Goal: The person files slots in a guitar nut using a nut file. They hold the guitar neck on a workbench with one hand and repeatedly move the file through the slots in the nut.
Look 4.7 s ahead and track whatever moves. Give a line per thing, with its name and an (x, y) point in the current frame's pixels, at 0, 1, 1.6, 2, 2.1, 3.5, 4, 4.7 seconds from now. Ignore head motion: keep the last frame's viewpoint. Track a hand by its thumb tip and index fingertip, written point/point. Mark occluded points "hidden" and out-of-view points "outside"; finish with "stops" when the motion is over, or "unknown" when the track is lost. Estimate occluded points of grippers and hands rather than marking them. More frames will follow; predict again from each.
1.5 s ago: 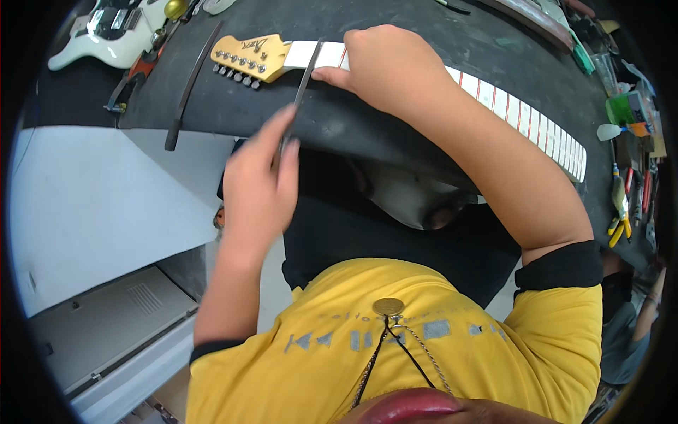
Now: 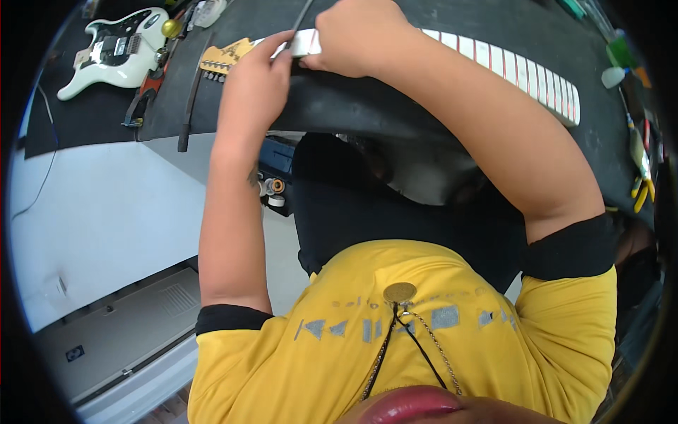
slim metal nut file: (295, 29) (285, 106) (291, 46) (290, 45) (295, 60) (288, 83) (290, 51) (288, 105)
left hand: (283, 64)/(285, 49) (278, 140)/(278, 117) (278, 78)/(283, 59) (278, 83)/(282, 65) (278, 104)/(281, 82) (280, 118)/(279, 89) (284, 83)/(286, 63) (280, 141)/(280, 116)

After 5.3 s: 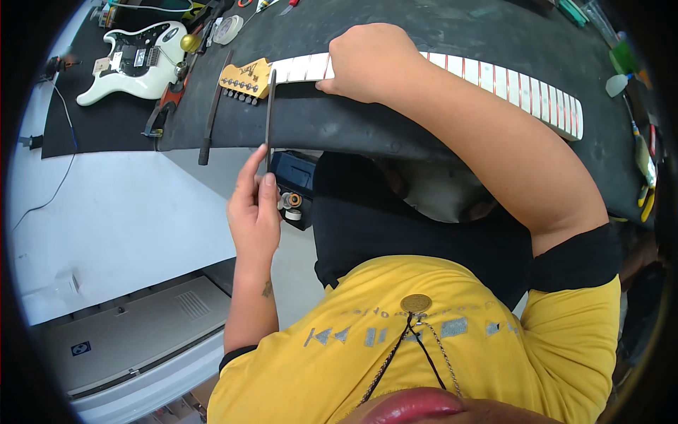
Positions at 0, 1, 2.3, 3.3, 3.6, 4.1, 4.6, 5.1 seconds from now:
slim metal nut file: (270, 122) (304, 87) (295, 126) (302, 102) (305, 114) (297, 129) (302, 88) (306, 72)
left hand: (275, 178)/(270, 148) (296, 124)/(295, 101) (291, 153)/(291, 130) (295, 140)/(299, 118) (300, 155)/(299, 127) (293, 166)/(290, 135) (297, 130)/(296, 101) (304, 105)/(303, 79)

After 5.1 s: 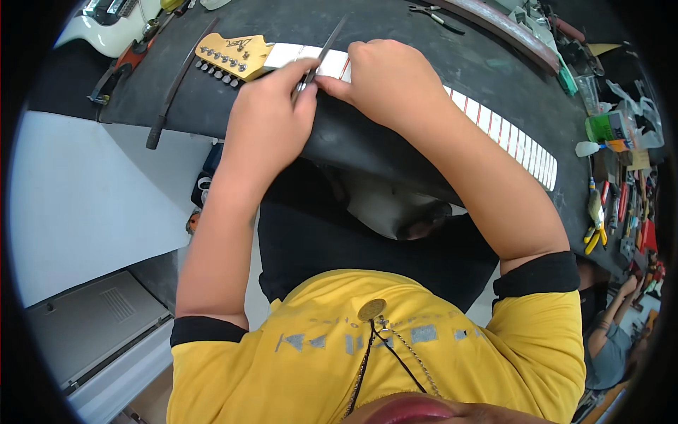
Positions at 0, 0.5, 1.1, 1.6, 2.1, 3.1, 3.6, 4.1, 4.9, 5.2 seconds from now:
slim metal nut file: (317, 66) (319, 69) (294, 120) (304, 92) (314, 73) (295, 102) (320, 79) (298, 120) (303, 103) (315, 66)
left hand: (303, 102)/(309, 72) (304, 106)/(309, 75) (277, 167)/(284, 132) (286, 136)/(294, 102) (301, 105)/(307, 73) (276, 158)/(281, 121) (301, 117)/(305, 87) (284, 156)/(292, 122) (290, 137)/(298, 104) (303, 94)/(310, 65)

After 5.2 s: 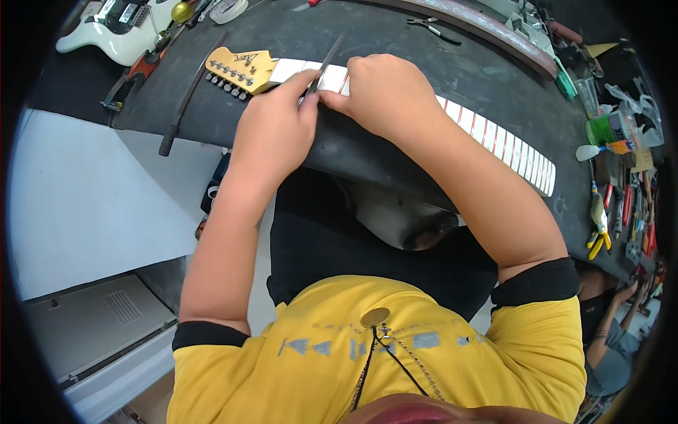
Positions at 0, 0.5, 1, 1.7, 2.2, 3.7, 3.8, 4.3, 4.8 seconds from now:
slim metal nut file: (316, 81) (322, 84) (307, 112) (306, 104) (313, 82) (297, 136) (304, 116) (313, 88) (318, 78)
left hand: (304, 107)/(310, 80) (300, 115)/(310, 86) (292, 156)/(299, 123) (290, 151)/(296, 117) (301, 124)/(303, 94) (285, 175)/(291, 142) (287, 164)/(293, 131) (297, 131)/(299, 102) (304, 116)/(308, 90)

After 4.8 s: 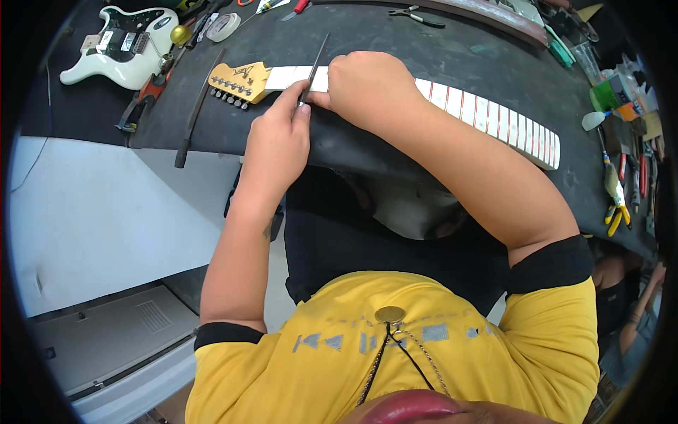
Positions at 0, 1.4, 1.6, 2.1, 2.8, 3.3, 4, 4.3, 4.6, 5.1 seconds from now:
slim metal nut file: (310, 81) (306, 103) (276, 132) (303, 113) (302, 126) (291, 142) (303, 120) (311, 89) (307, 99) (308, 83)
left hand: (301, 117)/(304, 93) (293, 154)/(297, 120) (270, 201)/(271, 167) (296, 157)/(295, 126) (292, 174)/(294, 142) (278, 201)/(278, 171) (292, 170)/(292, 140) (300, 134)/(301, 105) (294, 151)/(295, 120) (303, 120)/(302, 93)
right hand: (322, 98)/(350, 90) (323, 100)/(354, 91) (318, 102)/(352, 91) (322, 100)/(361, 84) stops

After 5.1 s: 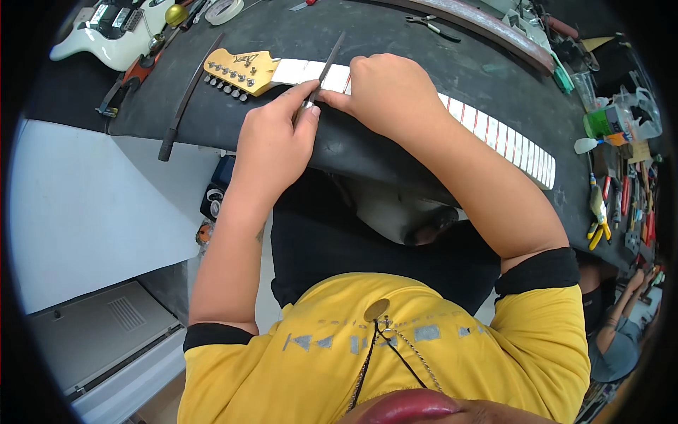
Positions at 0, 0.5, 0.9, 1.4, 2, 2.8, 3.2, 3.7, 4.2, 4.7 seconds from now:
slim metal nut file: (320, 81) (324, 81) (323, 77) (322, 91) (294, 141) (315, 96) (314, 94) (316, 77) (319, 71) (212, 146)
left hand: (311, 119)/(311, 90) (308, 124)/(309, 91) (306, 124)/(310, 93) (296, 145)/(301, 111) (275, 206)/(278, 172) (296, 150)/(301, 116) (293, 147)/(297, 113) (301, 114)/(305, 83) (304, 101)/(307, 75) (222, 178)/(210, 154)
right hand: (330, 98)/(370, 91) (332, 96)/(371, 93) (331, 98)/(369, 90) (333, 97)/(370, 91) (328, 99)/(369, 92) (330, 97)/(368, 90) (325, 98)/(366, 90) (327, 98)/(364, 93) (326, 99)/(363, 93) (369, 104)/(390, 91)

